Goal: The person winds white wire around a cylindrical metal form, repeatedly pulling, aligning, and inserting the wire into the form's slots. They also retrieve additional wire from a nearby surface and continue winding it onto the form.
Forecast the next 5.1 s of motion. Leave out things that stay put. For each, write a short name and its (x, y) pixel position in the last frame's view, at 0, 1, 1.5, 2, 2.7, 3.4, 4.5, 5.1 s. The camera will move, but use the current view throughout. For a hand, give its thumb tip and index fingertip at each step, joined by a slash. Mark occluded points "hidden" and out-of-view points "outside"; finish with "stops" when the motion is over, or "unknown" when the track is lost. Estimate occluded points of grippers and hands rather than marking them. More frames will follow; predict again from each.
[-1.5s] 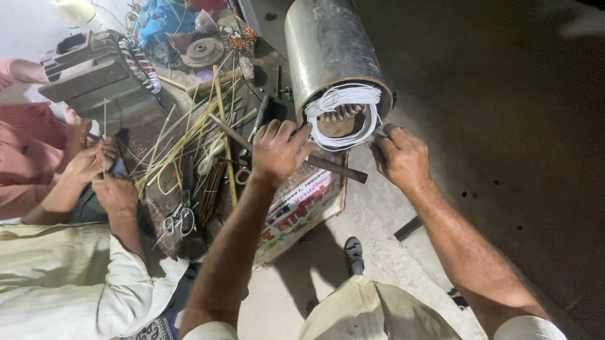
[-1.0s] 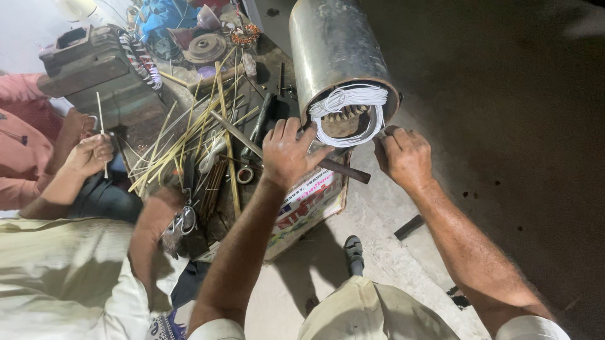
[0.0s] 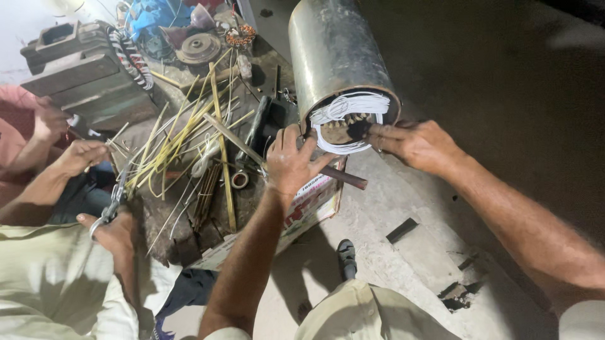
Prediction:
left hand: (335, 153)/(312, 137) (329, 158)/(313, 130) (328, 148)/(279, 113) (325, 132)/(291, 106) (314, 158)/(326, 143) (320, 144)/(321, 132) (333, 156)/(335, 141) (310, 162)/(301, 146)
right hand: (395, 144)/(369, 138) (373, 154)/(371, 133) (348, 230)/(366, 226) (333, 202)/(343, 195) (370, 150)/(361, 135) (361, 152)/(361, 138) (361, 155)/(354, 143) (403, 155)/(405, 155)

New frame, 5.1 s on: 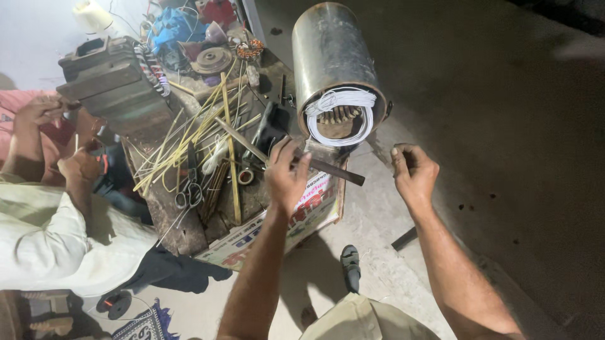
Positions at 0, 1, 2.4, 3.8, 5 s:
cylindrical metal motor stator: (337, 74) (333, 68) (334, 60) (331, 50) (335, 63)
white wire coil: (340, 115) (333, 105) (343, 131) (341, 126) (342, 117)
left hand: (309, 155)/(300, 140) (315, 123)/(304, 101) (324, 121)/(330, 110) (377, 103)/(391, 62) (326, 106)/(314, 93)
right hand: (394, 149)/(397, 150) (338, 114)/(333, 101) (362, 117)/(350, 108) (375, 114)/(396, 90) (362, 99)/(373, 77)

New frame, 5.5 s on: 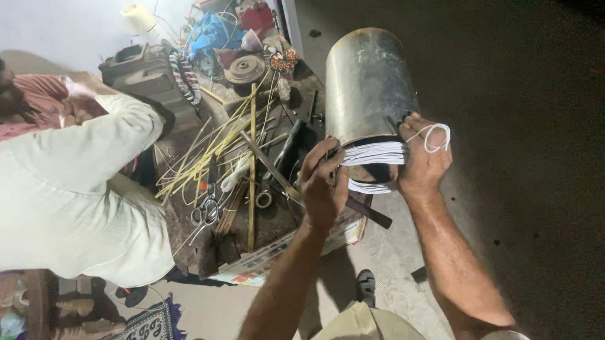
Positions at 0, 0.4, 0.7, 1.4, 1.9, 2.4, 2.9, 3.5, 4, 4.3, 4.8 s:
cylindrical metal motor stator: (371, 100) (372, 101) (374, 102) (384, 96) (372, 100) (361, 106) stops
white wire coil: (372, 161) (372, 161) (372, 161) (372, 161) (372, 161) (360, 147) (362, 143) (363, 142) (359, 143) (357, 144) (355, 146)
left hand: (346, 166)/(340, 155) (346, 170)/(333, 146) (344, 167)/(335, 140) (301, 151)/(280, 132) (371, 183)/(359, 165) (341, 188)/(344, 162) (339, 167)/(346, 154) (362, 186)/(364, 169) (359, 170)/(360, 165) (343, 177)/(347, 170) (348, 188)/(344, 186)
right hand: (389, 140)/(403, 127) (390, 145)/(405, 124) (417, 153)/(430, 125) (476, 160)/(476, 164) (460, 214)/(459, 216) (385, 201)/(384, 187) (382, 177)/(383, 167) (378, 186)/(375, 170) (370, 183)/(370, 169) (363, 191)/(368, 170) (360, 189)/(357, 171)

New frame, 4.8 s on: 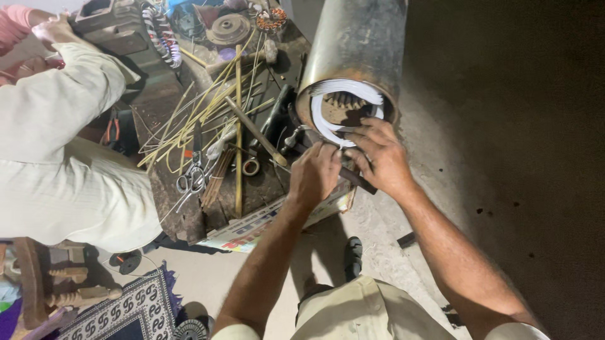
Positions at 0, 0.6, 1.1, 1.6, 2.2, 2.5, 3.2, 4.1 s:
white wire coil: (346, 110) (330, 103) (328, 101) (323, 101) (327, 104) (335, 107) (340, 107) (339, 101)
short white tie wire: hidden (349, 148) (347, 157) (350, 157) (345, 160) (341, 163) (281, 133) (281, 133)
left hand: (339, 155)/(334, 152) (351, 158)/(345, 159) (351, 171)/(348, 178) (348, 173)/(340, 175) (345, 180)/(341, 194) (342, 173)/(338, 174) (255, 152)/(244, 151) (350, 147)/(341, 126)
right hand: (350, 155)/(348, 137) (352, 154)/(355, 140) (347, 151)/(356, 141) (358, 161)/(354, 142) (354, 155)/(353, 144) (356, 158)/(359, 146) (374, 161)/(377, 146) (359, 148)/(360, 138)

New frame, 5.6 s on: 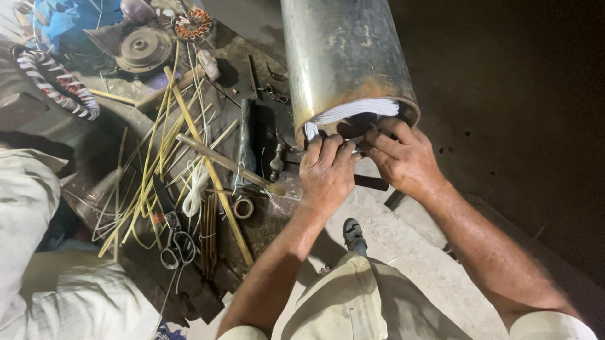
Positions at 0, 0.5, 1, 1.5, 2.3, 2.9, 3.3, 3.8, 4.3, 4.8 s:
cylindrical metal motor stator: (348, 68) (348, 68) (350, 65) (347, 55) (355, 48) (361, 55) (300, 77) (294, 92) (297, 94) (287, 94)
white wire coil: (352, 119) (471, 36) stops
left hand: (356, 157)/(350, 144) (320, 159)/(283, 137) (327, 144)/(289, 118) (308, 131)/(291, 105) (269, 85)/(267, 84) (267, 94)/(258, 87) (247, 88)/(236, 84) (245, 90)/(232, 86) stops
right hand: (370, 151)/(365, 142) (394, 153)/(418, 138) (390, 124)/(401, 111) (370, 160)/(381, 139) outside (470, 27)/(477, 9) (452, 66)/(448, 73) outside outside outside/(460, 6)

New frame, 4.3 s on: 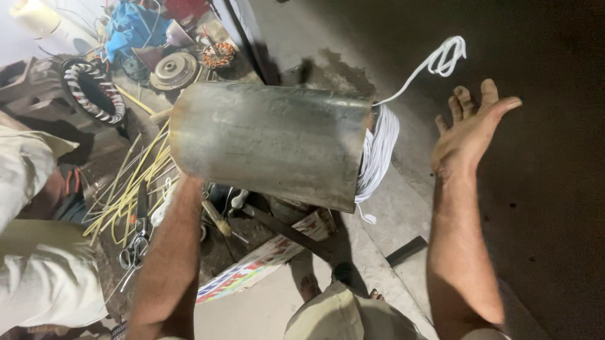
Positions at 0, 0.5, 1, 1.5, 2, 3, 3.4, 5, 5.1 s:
cylindrical metal motor stator: (272, 144) (262, 141) (273, 145) (279, 148) (279, 141) (346, 119) (357, 131) hidden (343, 129)
white wire coil: (377, 153) (377, 153) (377, 153) (377, 153) (377, 153) (283, 160) (311, 160) (318, 161) (303, 157)
left hand: (221, 128)/(215, 122) (220, 128)/(214, 123) (199, 83)/(194, 84) (217, 73)/(193, 82) (207, 78)/(191, 79) (242, 190)/(234, 174) (247, 182)/(246, 172) (266, 212)/(261, 187) (265, 207)/(261, 186)
right hand: (501, 104)/(476, 86) (465, 108)/(423, 106) (409, 110)/(355, 99) (394, 97)/(367, 110) (432, 129)/(419, 139) (382, 86)/(384, 82) (384, 98)/(393, 92) unknown

